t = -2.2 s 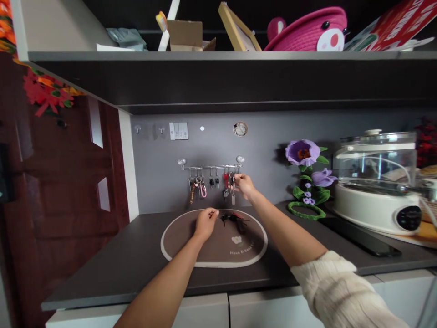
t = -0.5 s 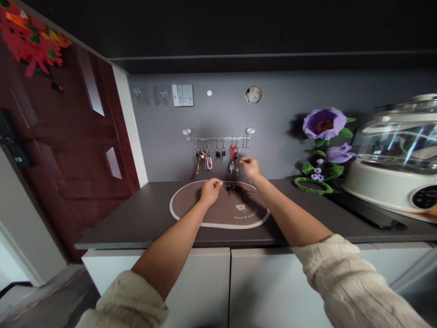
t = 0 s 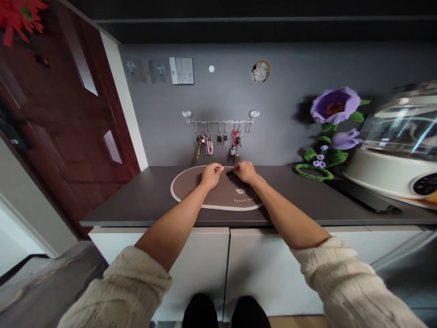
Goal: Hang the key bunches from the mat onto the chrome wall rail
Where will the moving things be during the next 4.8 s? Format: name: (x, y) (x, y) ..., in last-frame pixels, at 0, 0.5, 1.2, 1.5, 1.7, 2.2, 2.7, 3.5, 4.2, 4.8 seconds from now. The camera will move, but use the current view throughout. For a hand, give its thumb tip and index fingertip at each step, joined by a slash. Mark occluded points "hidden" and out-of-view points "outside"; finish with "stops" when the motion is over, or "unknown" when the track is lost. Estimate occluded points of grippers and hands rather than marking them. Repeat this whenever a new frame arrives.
black keys with brown leather strap: (234, 175) (231, 174) (230, 174) (229, 172) (228, 171) (227, 168) (237, 160) (246, 141) stops
right hand: (235, 171)/(233, 172) (234, 174)/(233, 173) (232, 168)/(231, 168) (230, 166)/(229, 166) (229, 164)/(228, 163) (229, 162)/(230, 163) (240, 151)/(240, 154) (251, 135)/(250, 133) (250, 135)/(250, 134) (249, 138)/(250, 139)

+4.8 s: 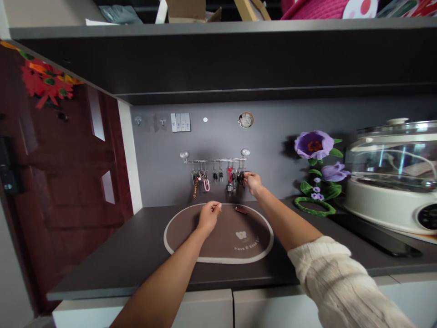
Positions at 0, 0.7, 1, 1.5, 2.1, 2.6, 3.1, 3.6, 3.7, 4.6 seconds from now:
small key with dark red tag: (240, 210) (240, 210) (240, 210) (234, 210) (232, 208) (236, 207) (241, 201) (247, 189) (249, 186) (247, 176)
right hand: (242, 175)/(243, 175) (241, 196)/(240, 194) (235, 209)/(235, 210) (234, 209)/(234, 207) (232, 208)/(231, 208) (233, 203)/(233, 203) (239, 194)/(240, 194) (248, 181)/(248, 181) (249, 178)/(249, 178) (246, 169)/(246, 169)

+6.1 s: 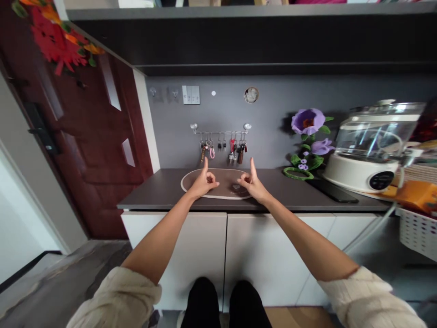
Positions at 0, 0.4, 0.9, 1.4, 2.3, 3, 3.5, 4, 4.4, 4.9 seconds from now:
key bunch with brown wooden pendant: (203, 152) (203, 152) (203, 152) (206, 145) (206, 138) (210, 158) (209, 177) stops
key bunch with pink loop: (211, 151) (211, 151) (211, 151) (213, 150) (214, 145) (207, 165) (205, 176) stops
small black-headed key: (219, 147) (219, 147) (219, 147) (219, 147) (219, 147) (219, 147) (219, 147) (221, 141) (223, 135) (217, 165)
small black-headed key: (224, 146) (224, 146) (224, 146) (224, 146) (224, 146) (224, 146) (224, 146) (225, 139) (226, 133) (220, 163)
key bunch with red strap: (232, 149) (232, 149) (232, 149) (232, 149) (236, 142) (235, 160) (238, 177) stops
key ring with silver and dark keys: (236, 151) (236, 151) (236, 151) (237, 148) (240, 140) (239, 159) (234, 180) stops
black keys with brown leather strap: (241, 153) (241, 153) (241, 153) (241, 148) (244, 139) (241, 165) (239, 180) stops
small key with dark red tag: (246, 149) (246, 149) (246, 149) (246, 146) (247, 139) (241, 157) hidden hidden hidden hidden
left hand: (219, 184)/(204, 159) (216, 187)/(202, 162) (210, 160)/(198, 149) (218, 147)/(203, 142) (213, 138)/(205, 134) (215, 164)/(213, 158) (211, 167)/(209, 170) (211, 174)/(210, 175) (210, 176)/(212, 174) (206, 169)/(208, 171)
right hand: (239, 180)/(253, 159) (237, 183)/(250, 161) (241, 157)/(251, 148) (233, 147)/(250, 142) (239, 139)/(250, 134) (236, 163)/(235, 153) (223, 157)/(229, 152) unknown

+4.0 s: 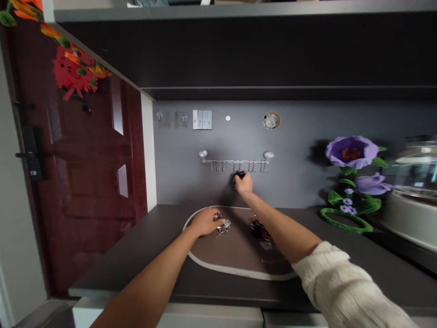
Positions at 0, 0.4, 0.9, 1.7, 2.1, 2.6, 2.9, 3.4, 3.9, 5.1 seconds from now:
small black-headed key: (236, 172) (238, 166) (233, 208) hidden hidden hidden hidden hidden hidden hidden
small black-headed key: (242, 170) (243, 164) (237, 204) hidden hidden hidden hidden hidden hidden hidden
left hand: (225, 220)/(222, 219) (224, 224)/(226, 219) (218, 213)/(219, 215) (222, 181)/(214, 204) (208, 201)/(207, 228) (221, 201)/(215, 209) (219, 206)/(219, 206) (220, 219)/(221, 216) (217, 218)/(218, 222) (213, 201)/(217, 205)

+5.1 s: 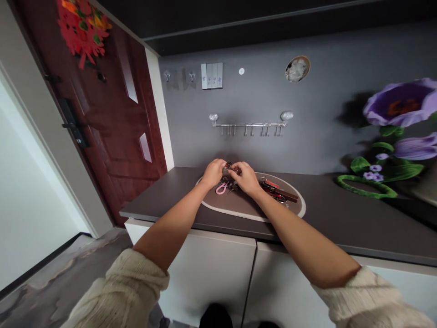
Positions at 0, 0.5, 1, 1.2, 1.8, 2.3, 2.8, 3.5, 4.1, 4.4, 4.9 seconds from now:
key bunch with brown wooden pendant: (227, 170) (228, 169) (230, 172) (230, 171) (222, 149) (220, 144) (219, 147) stops
left hand: (223, 163)/(227, 167) (223, 162)/(226, 167) (227, 167)/(231, 169) (222, 164)/(225, 166) (212, 158)/(214, 163) (214, 159)/(215, 163) (213, 159)/(214, 163) (220, 167)/(222, 168) (225, 178)/(227, 179) (224, 176)/(226, 178) (225, 170)/(226, 173)
right hand: (231, 171)/(231, 170) (237, 164)/(235, 167) (239, 161)/(237, 165) (240, 160)/(239, 164) (229, 136)/(228, 138) (227, 131)/(224, 132) (228, 137)/(225, 138) (232, 155)/(231, 154) (234, 178)/(231, 178) (233, 179)/(230, 179) (232, 176)/(230, 177)

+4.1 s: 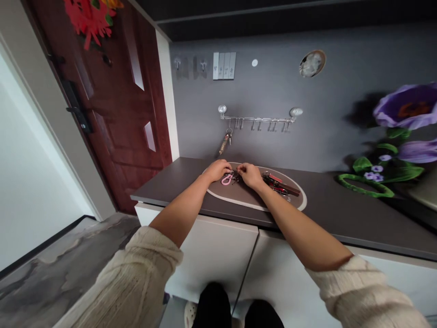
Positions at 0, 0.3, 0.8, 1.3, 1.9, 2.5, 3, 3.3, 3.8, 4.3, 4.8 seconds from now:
key bunch with pink loop: (228, 179) (228, 178) (230, 176) (237, 171) (240, 168) (241, 151) (237, 138) (236, 139) (234, 139) (236, 141) (238, 142)
left hand: (230, 171)/(232, 171) (230, 168)/(231, 170) (231, 163)/(232, 166) (233, 156)/(233, 158) (234, 155)/(234, 156) (228, 152)/(228, 157) stops
right hand: (239, 170)/(236, 170) (238, 172)/(235, 172) (238, 169)/(235, 170) (238, 160)/(236, 162) (240, 156)/(240, 159) (242, 140)/(242, 146) (241, 125)/(238, 128) unknown

